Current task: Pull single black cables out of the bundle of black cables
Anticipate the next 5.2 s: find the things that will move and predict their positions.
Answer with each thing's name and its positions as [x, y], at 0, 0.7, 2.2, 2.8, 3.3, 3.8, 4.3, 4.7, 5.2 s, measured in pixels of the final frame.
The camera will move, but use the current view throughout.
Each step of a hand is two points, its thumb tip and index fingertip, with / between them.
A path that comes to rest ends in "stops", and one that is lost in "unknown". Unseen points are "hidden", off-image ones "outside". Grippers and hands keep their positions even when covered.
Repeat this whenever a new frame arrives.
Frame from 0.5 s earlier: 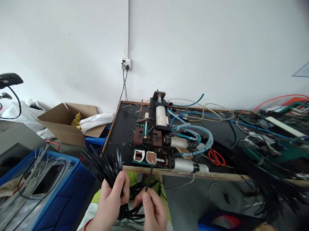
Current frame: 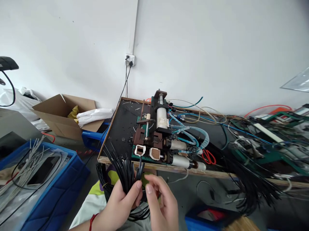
bundle of black cables: [126, 178] [120, 174] [101, 165] [100, 163] [108, 170] [112, 169] [122, 172] [127, 178] [118, 175]
single black cable: [142, 172] [135, 177] [143, 163] [144, 163] [164, 186] hidden hidden hidden hidden
single black cable: hidden hidden hidden hidden hidden hidden hidden [140, 175] [134, 179]
left hand: [141, 178]/[138, 194] [136, 174]/[134, 175] [119, 158]/[120, 164] [117, 158]/[118, 166] [123, 166]/[121, 177] [127, 166]/[125, 181] [134, 175]/[132, 184] [138, 181]/[133, 196] [135, 175]/[133, 179]
right hand: [149, 184]/[145, 185] [144, 180]/[138, 180] [144, 165]/[142, 174] [146, 164]/[141, 172] [157, 192]/[155, 208] [108, 219]/[111, 187] [114, 202]/[113, 199] [142, 182]/[138, 181] [136, 185]/[130, 182]

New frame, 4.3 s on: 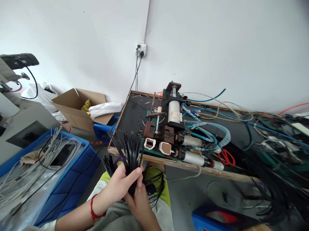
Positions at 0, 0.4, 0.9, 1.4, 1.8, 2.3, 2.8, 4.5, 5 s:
bundle of black cables: [130, 163] [136, 170] [127, 165] [118, 154] [121, 154] [119, 154] [123, 153] [136, 171] [125, 158]
single black cable: hidden [149, 167] [143, 171] [159, 160] [148, 164] [158, 163] [156, 160] hidden hidden
left hand: [143, 166]/[141, 175] [147, 173]/[142, 187] [144, 167]/[141, 171] [130, 151]/[136, 153] [140, 155]/[138, 150] [132, 152]/[132, 139] [135, 151]/[139, 144] [150, 177]/[147, 181] [142, 158]/[143, 162]
right hand: [122, 190]/[121, 187] [152, 175]/[147, 173] [145, 177]/[139, 173] [157, 164]/[152, 173] [148, 170]/[141, 181] [158, 168]/[154, 181] [158, 165]/[157, 173] [162, 177]/[158, 177] [158, 174]/[153, 174]

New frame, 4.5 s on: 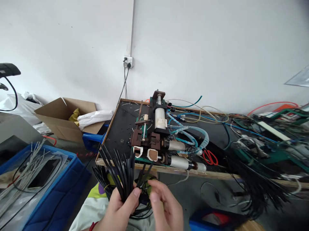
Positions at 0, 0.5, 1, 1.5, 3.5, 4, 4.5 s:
bundle of black cables: [124, 183] [112, 170] [111, 170] [106, 161] [114, 173] [112, 177] [110, 171]
single black cable: [147, 175] [145, 175] [133, 179] [147, 169] hidden hidden hidden
single black cable: hidden hidden hidden hidden hidden [154, 176] [133, 179]
left hand: [136, 187]/[135, 192] [128, 167]/[130, 172] [131, 168]/[129, 168] [121, 156]/[123, 153] [127, 172]/[126, 175] [129, 178]/[132, 186] [131, 168]/[131, 172]
right hand: [148, 186]/[145, 186] [144, 183]/[140, 183] [135, 183]/[128, 186] [148, 177]/[145, 190] unknown

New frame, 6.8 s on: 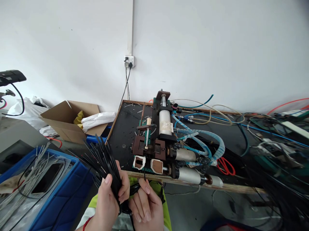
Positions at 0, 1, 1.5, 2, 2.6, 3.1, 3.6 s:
bundle of black cables: [110, 172] [116, 185] [116, 194] [105, 177] [104, 174] [107, 174] [107, 175]
single black cable: hidden hidden [156, 195] [131, 198] [145, 179] [142, 179] [143, 179]
left hand: [112, 170]/[123, 172] [129, 190]/[132, 194] [134, 195]/[139, 191] [121, 172]/[126, 168] [117, 171]/[121, 169] [109, 173]/[122, 168] [104, 175]/[122, 168]

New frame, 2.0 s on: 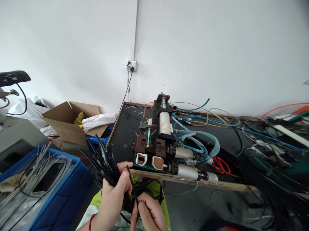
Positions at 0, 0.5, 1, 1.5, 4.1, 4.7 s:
single black cable: [134, 191] [147, 175] [144, 174] [145, 174] hidden hidden
left hand: [125, 167]/[129, 165] [122, 166]/[125, 165] [116, 167]/[126, 163] [111, 168]/[127, 163] [129, 170]/[131, 180] unknown
right hand: [138, 196]/[131, 217] [148, 178]/[141, 186] [147, 178]/[139, 183] [146, 178]/[139, 184] [140, 189]/[134, 198] [141, 192]/[134, 199]

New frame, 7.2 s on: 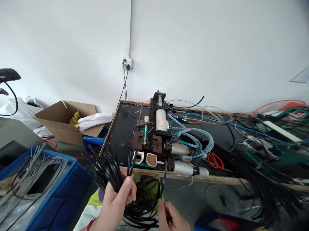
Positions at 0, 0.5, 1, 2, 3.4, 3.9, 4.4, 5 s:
bundle of black cables: [113, 177] [120, 188] [113, 181] [108, 173] [118, 184] [108, 180] [107, 179] [106, 178]
single black cable: hidden [155, 181] [137, 190] [144, 168] hidden hidden hidden hidden
single black cable: hidden hidden hidden hidden hidden [141, 182] [136, 183] [130, 184]
left hand: [129, 173]/[129, 178] [136, 185]/[135, 190] [134, 178]/[131, 178] [119, 169]/[125, 168] [131, 181]/[134, 186] [121, 177]/[128, 178] unknown
right hand: [157, 198]/[160, 219] [151, 183]/[142, 189] [140, 193]/[134, 209] [145, 170]/[142, 178] unknown

